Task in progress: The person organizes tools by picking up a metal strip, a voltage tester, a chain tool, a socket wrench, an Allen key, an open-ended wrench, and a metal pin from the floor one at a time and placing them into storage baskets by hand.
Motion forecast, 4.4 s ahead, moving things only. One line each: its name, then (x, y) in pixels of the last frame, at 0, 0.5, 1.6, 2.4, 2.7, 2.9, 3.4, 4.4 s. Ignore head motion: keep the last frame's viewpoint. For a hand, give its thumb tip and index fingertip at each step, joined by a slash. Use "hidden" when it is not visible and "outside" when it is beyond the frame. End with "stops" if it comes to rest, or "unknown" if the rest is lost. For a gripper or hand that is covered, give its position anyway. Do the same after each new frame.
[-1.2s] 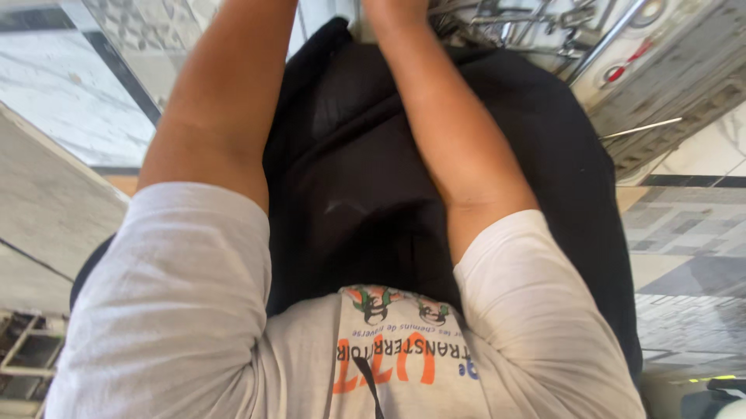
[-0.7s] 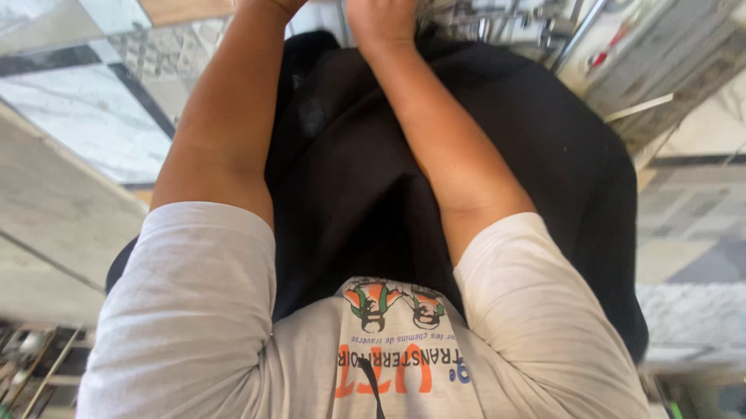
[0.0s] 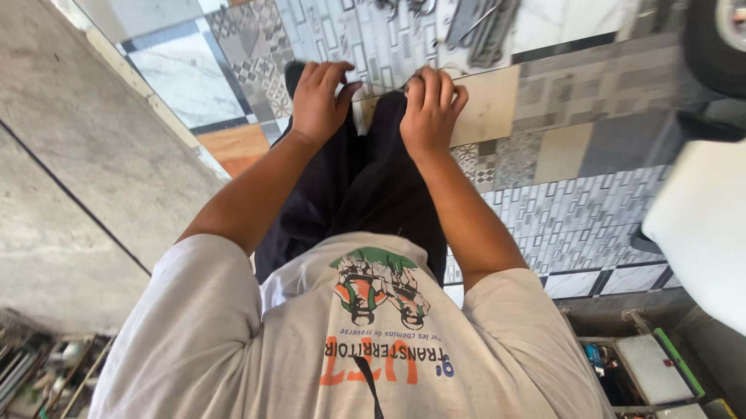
thin metal pin: (380, 94) (450, 212) outside outside outside outside outside outside
left hand: (356, 82)/(351, 67) (422, 206)/(420, 197) outside outside outside outside outside outside
right hand: (410, 85)/(412, 79) (486, 212)/(491, 220) outside outside outside outside outside outside

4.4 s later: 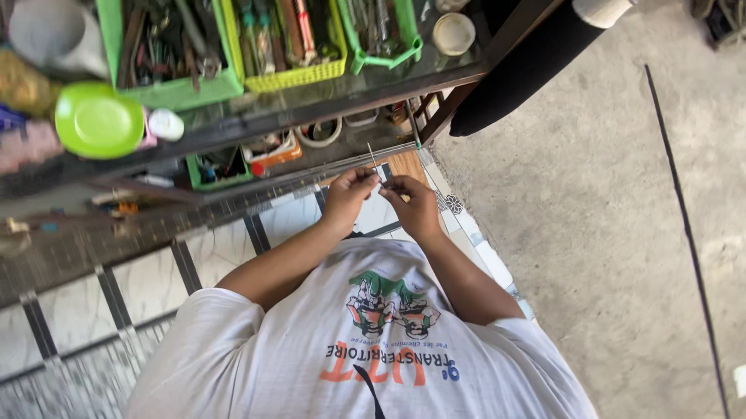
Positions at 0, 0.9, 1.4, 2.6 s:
left hand: (375, 178)/(375, 175) (420, 88)/(423, 83) (543, 277)/(549, 275) outside
right hand: (382, 191)/(388, 184) (435, 109)/(464, 88) (537, 315)/(568, 323) outside

